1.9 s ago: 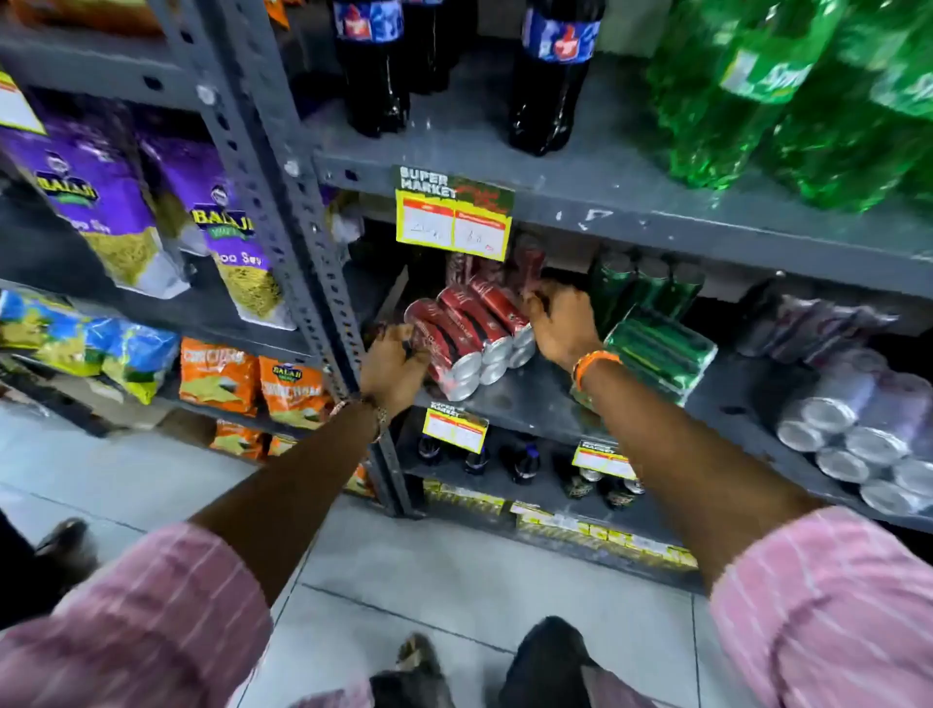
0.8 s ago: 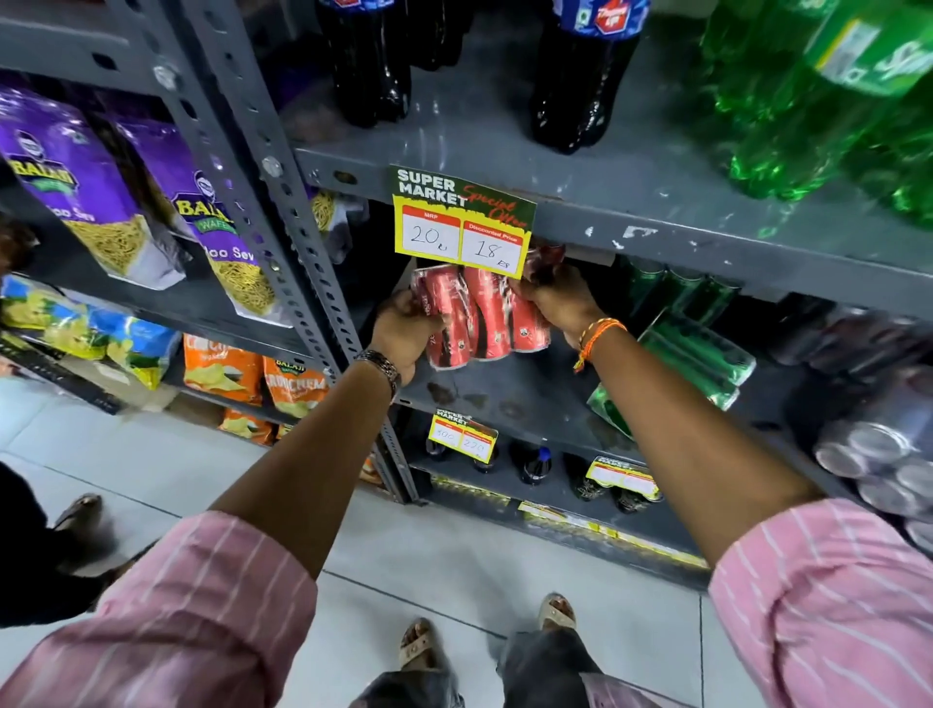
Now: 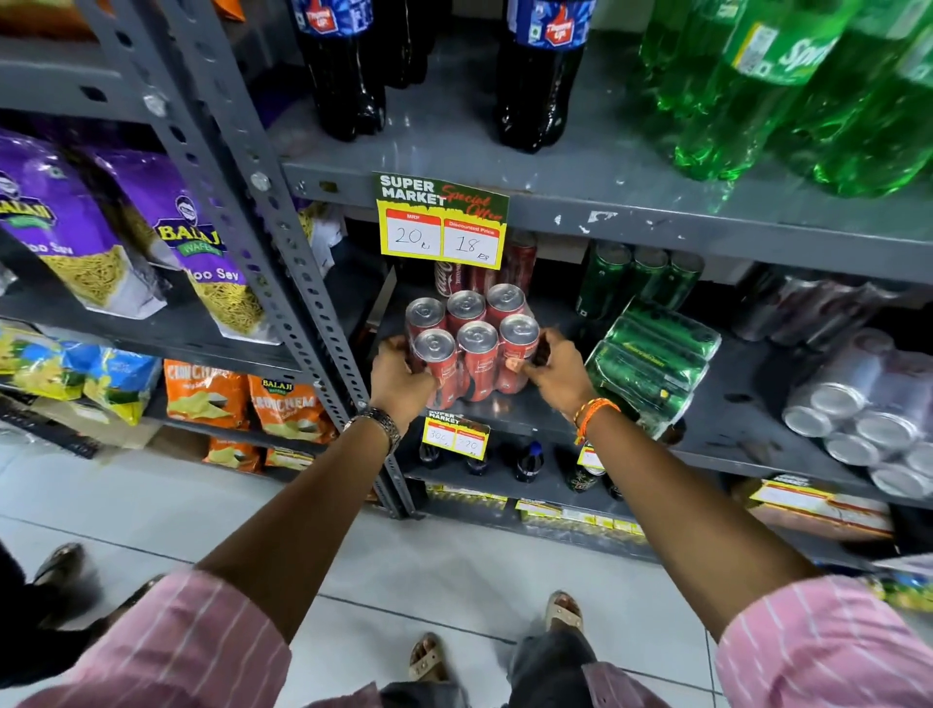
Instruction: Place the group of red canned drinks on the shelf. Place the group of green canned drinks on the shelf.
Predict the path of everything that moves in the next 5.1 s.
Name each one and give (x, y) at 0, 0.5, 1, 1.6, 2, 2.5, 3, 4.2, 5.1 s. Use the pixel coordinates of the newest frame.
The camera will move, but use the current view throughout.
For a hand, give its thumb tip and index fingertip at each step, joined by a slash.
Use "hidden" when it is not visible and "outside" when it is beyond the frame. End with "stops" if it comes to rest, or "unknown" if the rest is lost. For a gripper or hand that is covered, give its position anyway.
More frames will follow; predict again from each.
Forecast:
green Sprite can six-pack: (652, 366) (652, 366) (652, 366) (652, 366) (652, 366) (652, 366) (652, 366) (659, 365) (669, 346)
left hand: (449, 377)/(418, 350) (455, 340)/(430, 343) (437, 306)/(448, 319) (454, 317)/(453, 317) (437, 321)/(435, 329) (447, 333)/(435, 349) (411, 269)/(421, 276) (616, 360)/(594, 366) (643, 359)/(615, 334)
right hand: (507, 366)/(524, 341) (518, 342)/(523, 332) (538, 339)/(530, 334) (526, 365)/(504, 356) (532, 305)/(522, 309) (506, 297)/(502, 295) (511, 350)/(511, 341) (702, 315)/(706, 321) (695, 333)/(696, 331)

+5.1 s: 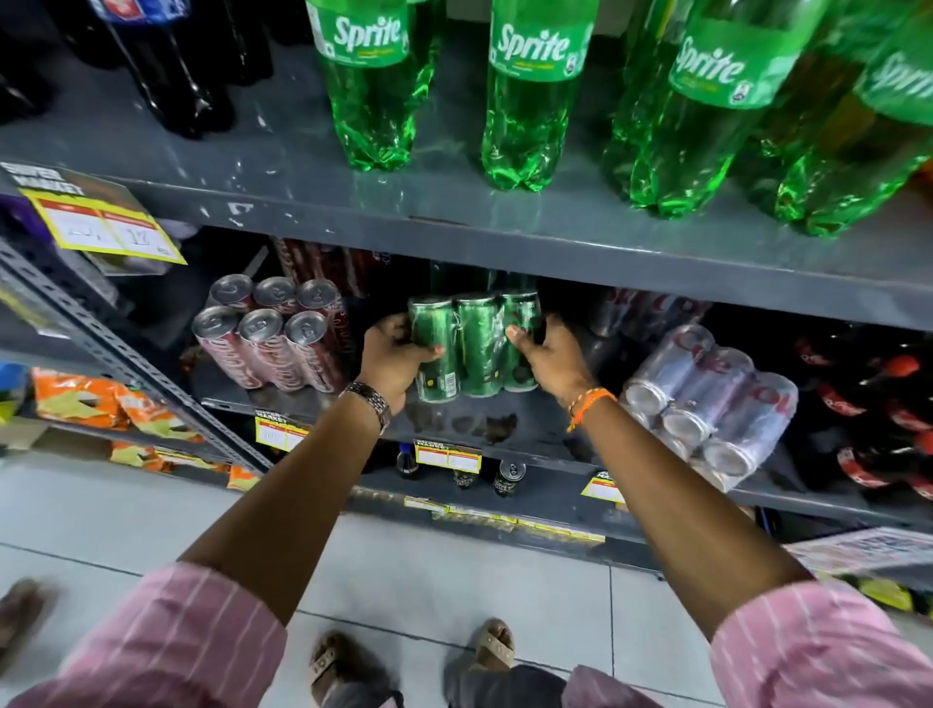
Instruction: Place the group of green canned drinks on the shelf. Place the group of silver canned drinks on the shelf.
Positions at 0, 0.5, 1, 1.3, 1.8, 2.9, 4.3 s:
green Sprite can six-pack: (475, 343) (477, 364) (479, 369) (479, 367) (481, 362) (470, 339) (452, 350)
left hand: (443, 356)/(425, 330) (438, 414)/(416, 367) (468, 405)/(437, 385) (475, 380)/(413, 374) (460, 301)/(451, 303) (453, 350)/(399, 346) (631, 363)/(625, 350)
right hand: (507, 330)/(522, 327) (503, 398)/(530, 369) (551, 305)/(539, 317) (528, 314)/(507, 320) (520, 375)/(511, 377) (512, 327)/(513, 315) (772, 420)/(771, 400)

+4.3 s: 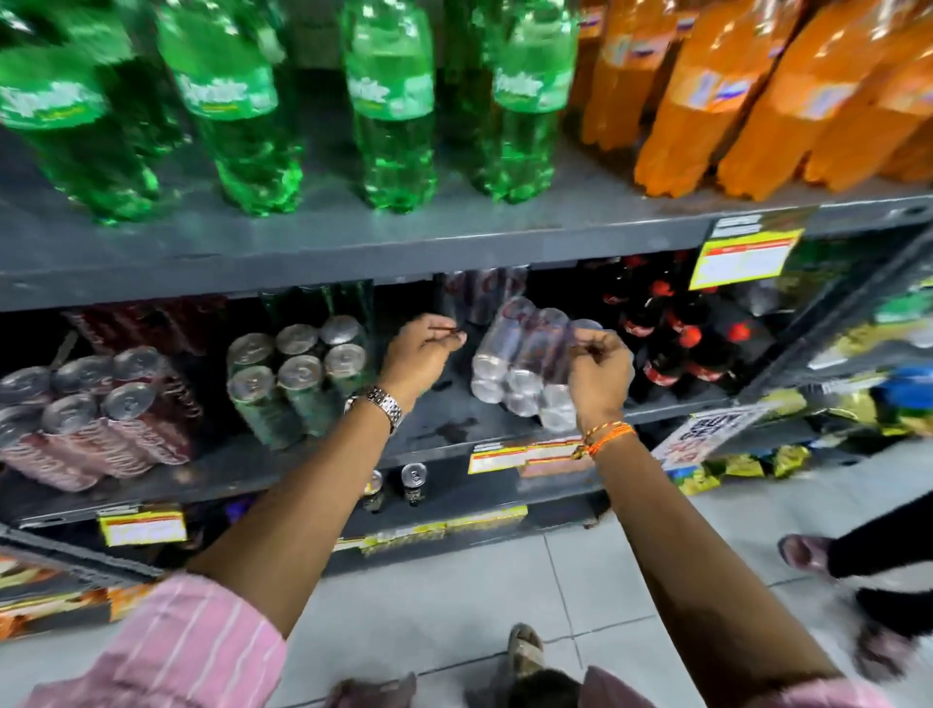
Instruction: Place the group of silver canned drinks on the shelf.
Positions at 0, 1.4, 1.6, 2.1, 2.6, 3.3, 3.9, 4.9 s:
silver Diet Coke can six-pack: (536, 361) (518, 346) (519, 354) (523, 352) (520, 353) (519, 348) (504, 350) (508, 368)
left hand: (457, 342)/(453, 333) (498, 385)/(465, 370) (498, 399)/(469, 379) (550, 374)/(500, 354) (497, 322)/(468, 324) (597, 377)/(538, 377) (495, 372)/(456, 334) (476, 398)/(459, 384)
right hand: (578, 355)/(572, 340) (553, 369)/(564, 338) (554, 382)/(567, 350) (558, 299)/(545, 294) (570, 333)/(562, 337) (513, 302)/(502, 296) (548, 349)/(547, 340) (561, 373)/(554, 376)

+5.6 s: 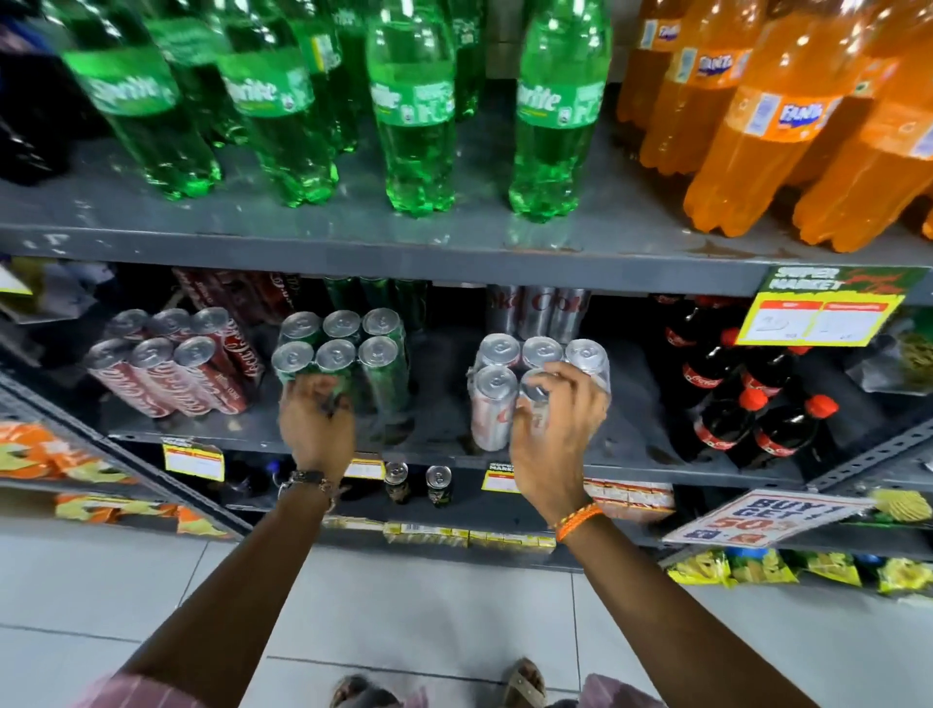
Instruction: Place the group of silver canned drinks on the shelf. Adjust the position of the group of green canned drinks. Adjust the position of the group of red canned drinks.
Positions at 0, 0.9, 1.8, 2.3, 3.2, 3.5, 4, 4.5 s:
green Sprite can six-pack: (341, 361) (333, 375) (337, 381) (338, 379) (318, 384) stops
left hand: (340, 401)/(336, 390) (289, 410)/(276, 385) (292, 409)/(279, 383) (293, 410)/(281, 385) (122, 401)/(126, 383) (113, 410)/(113, 386) stops
right hand: (521, 402)/(527, 381) (354, 412)/(381, 392) (363, 416)/(388, 398) (364, 415)/(389, 394) (188, 388)/(223, 369) (189, 404)/(214, 383) stops

